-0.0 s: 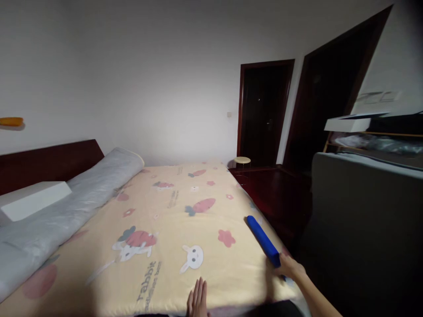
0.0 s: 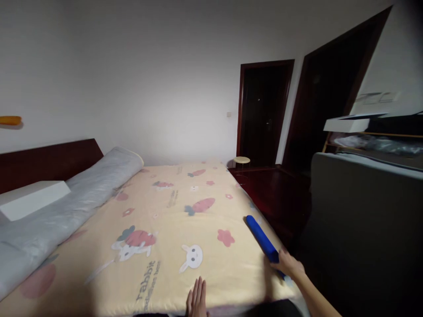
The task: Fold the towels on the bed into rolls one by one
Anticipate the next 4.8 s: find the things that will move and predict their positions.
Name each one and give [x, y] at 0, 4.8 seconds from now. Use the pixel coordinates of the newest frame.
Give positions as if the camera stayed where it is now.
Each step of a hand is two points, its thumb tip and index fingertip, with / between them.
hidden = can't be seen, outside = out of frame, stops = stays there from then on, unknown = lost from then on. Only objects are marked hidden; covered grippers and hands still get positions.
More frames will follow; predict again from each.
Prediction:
rolled bright blue towel: [263, 240] [253, 232]

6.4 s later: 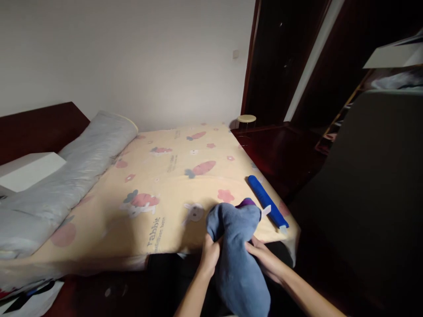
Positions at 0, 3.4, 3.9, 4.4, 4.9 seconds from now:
gray-blue towel: [237, 255] [105, 222] [121, 215] [216, 229] [218, 238]
purple towel: [247, 203] [96, 204] [131, 197] stops
left hand: [227, 235]/[220, 224] [106, 239]/[102, 241] [123, 195]/[121, 198] [230, 239]/[227, 238] [227, 242]/[217, 246]
right hand: [242, 240]/[233, 228] [239, 234]/[234, 235] [237, 233]/[233, 235] [230, 261]/[223, 228] [230, 258]/[223, 254]

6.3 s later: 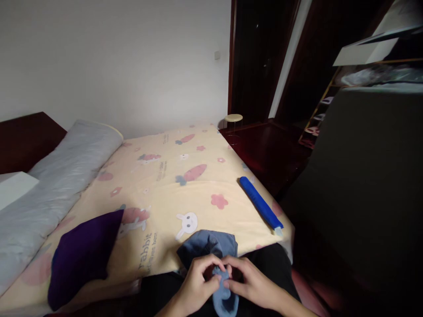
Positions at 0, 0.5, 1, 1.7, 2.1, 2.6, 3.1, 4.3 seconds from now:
gray-blue towel: [215, 254] [215, 261] [218, 275] [205, 230] [200, 223] [199, 228] [194, 232] [193, 240]
left hand: [220, 279]/[225, 274] [224, 273]/[219, 274] [205, 266]/[198, 264] [135, 230]/[138, 222] [120, 222]/[120, 217] [106, 224]/[104, 218] [102, 224]/[98, 223] [109, 233]/[110, 231]
right hand: [224, 286]/[224, 281] [222, 278]/[238, 272] [230, 266]/[241, 262] [269, 226]/[266, 222] [277, 218]/[280, 217] [279, 214]/[287, 226] [278, 215]/[286, 225] [266, 217]/[266, 219]

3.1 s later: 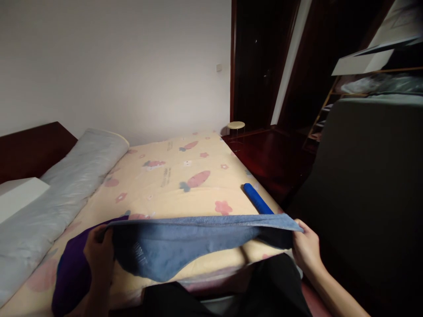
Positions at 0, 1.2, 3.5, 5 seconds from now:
gray-blue towel: [200, 238] [198, 247] [200, 245] [200, 233]
left hand: [111, 228]/[107, 227] [116, 238]/[116, 237] [116, 236]/[119, 231] [129, 209]/[129, 208]
right hand: [284, 222]/[292, 233] [272, 224]/[271, 226] [279, 219]/[277, 217] [260, 192]/[261, 192]

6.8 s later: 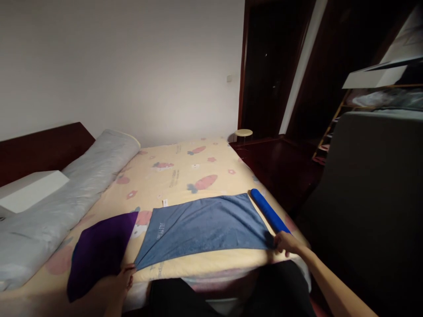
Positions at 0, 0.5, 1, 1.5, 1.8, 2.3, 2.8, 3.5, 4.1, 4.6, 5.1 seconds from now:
gray-blue towel: [205, 227] [204, 229] [204, 229] [205, 230] [204, 229] [204, 232] stops
right hand: [279, 252]/[275, 248] [282, 253]/[278, 251] [273, 247]/[273, 249] [245, 259]/[236, 253] [245, 252]/[239, 251] [248, 260]/[239, 251] [250, 268]/[240, 254] [215, 235]/[209, 224] [240, 232]/[242, 221] [253, 234]/[254, 223] [209, 233]/[205, 221]

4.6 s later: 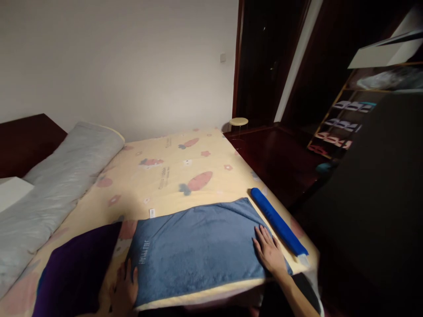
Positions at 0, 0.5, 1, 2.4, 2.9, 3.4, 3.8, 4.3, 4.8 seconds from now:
gray-blue towel: [200, 249] [201, 246] [200, 243] [202, 241] [201, 240] [201, 239] stops
left hand: [133, 270]/[127, 258] [193, 241]/[195, 226] [165, 229]/[161, 221] [191, 246]/[193, 233] [186, 249]/[187, 235] [172, 246]/[173, 238] [171, 227]/[168, 220] [194, 224]/[194, 213] [152, 228]/[145, 223]
right hand: [255, 241]/[255, 228] [205, 245]/[201, 230] [230, 215]/[230, 205] [216, 240]/[210, 228] [218, 248]/[211, 239] [234, 223]/[231, 219] [233, 211]/[234, 203] [211, 219]/[209, 208] [238, 208]/[240, 198]

